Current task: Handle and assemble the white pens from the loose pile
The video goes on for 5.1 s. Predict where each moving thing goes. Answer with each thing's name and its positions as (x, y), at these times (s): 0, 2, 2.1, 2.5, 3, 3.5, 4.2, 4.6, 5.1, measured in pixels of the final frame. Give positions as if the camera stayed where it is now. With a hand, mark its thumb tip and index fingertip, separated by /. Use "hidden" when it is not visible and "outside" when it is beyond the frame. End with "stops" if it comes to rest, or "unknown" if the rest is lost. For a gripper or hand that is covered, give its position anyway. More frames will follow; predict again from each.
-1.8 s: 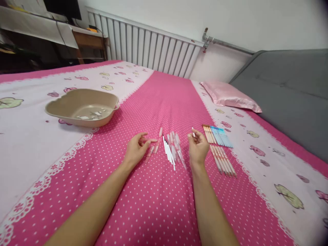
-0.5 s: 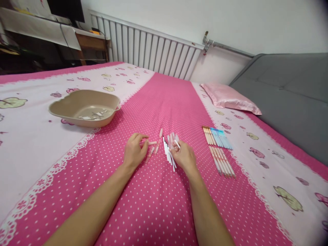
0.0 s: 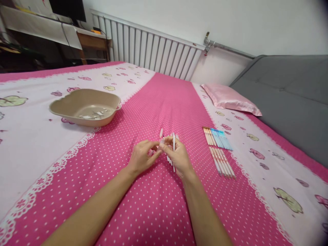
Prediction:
white pen refill: (174, 143) (161, 140) (158, 135) (144, 127) (146, 129) (156, 134) (166, 145) (166, 144) hidden
translucent capped pen front section: (161, 144) (156, 148) (155, 142) (145, 136) (146, 137) (153, 142) (159, 150) (158, 150) (155, 151)
pale pink pen barrel: (157, 149) (157, 149) (157, 149) (157, 149) (158, 150) (181, 134) (186, 133) (181, 133) (173, 134)
left hand: (162, 151)/(161, 145) (158, 150)/(159, 147) (156, 146)/(157, 145) (147, 137)/(148, 138) (149, 139)/(149, 139) (155, 145)/(155, 144) (158, 153)/(161, 151) stops
right hand: (160, 144)/(163, 140) (166, 138)/(163, 129) unknown

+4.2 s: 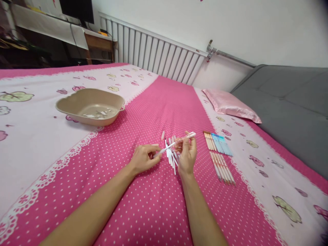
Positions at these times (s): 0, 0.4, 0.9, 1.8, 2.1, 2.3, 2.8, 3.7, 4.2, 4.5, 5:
pale pink pen barrel: (189, 136) (184, 136) (176, 137) stops
right hand: (187, 137)/(186, 131) (182, 138)/(181, 131) (172, 140)/(173, 132) (169, 141)/(171, 131) (168, 142)/(170, 131) (168, 143)/(170, 131) (166, 142)/(167, 136) (168, 141)/(169, 139) (169, 142)/(169, 137) stops

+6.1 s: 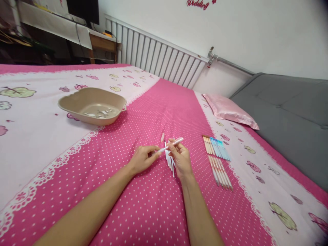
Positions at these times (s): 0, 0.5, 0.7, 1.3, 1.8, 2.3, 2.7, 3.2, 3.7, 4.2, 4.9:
right hand: (169, 144)/(170, 140) (169, 145)/(169, 137) (168, 145)/(169, 139) (169, 144)/(171, 146) (168, 145)/(172, 136) (169, 145)/(171, 136) (168, 146)/(171, 137) (168, 146)/(172, 135) (168, 146)/(170, 136) (167, 146)/(169, 137) (166, 147)/(169, 139)

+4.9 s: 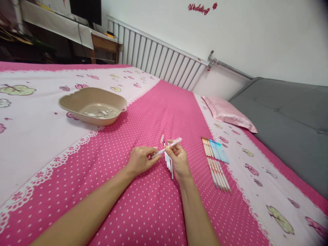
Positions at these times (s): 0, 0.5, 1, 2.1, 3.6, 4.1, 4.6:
translucent capped pen front section: (158, 153) (158, 153) (153, 143) (180, 147) (233, 191) hidden hidden
pale pink pen barrel: (175, 143) (175, 143) (150, 126) (175, 129) (226, 176) hidden hidden
left hand: (161, 156)/(159, 155) (161, 155)/(158, 155) (157, 148)/(155, 149) (132, 178)/(125, 160) (128, 183)/(124, 164) stops
right hand: (166, 148)/(168, 141) (166, 147)/(169, 141) (155, 154)/(155, 146) (185, 153)/(183, 150) (238, 198)/(239, 197) outside/(249, 238) outside/(250, 238)

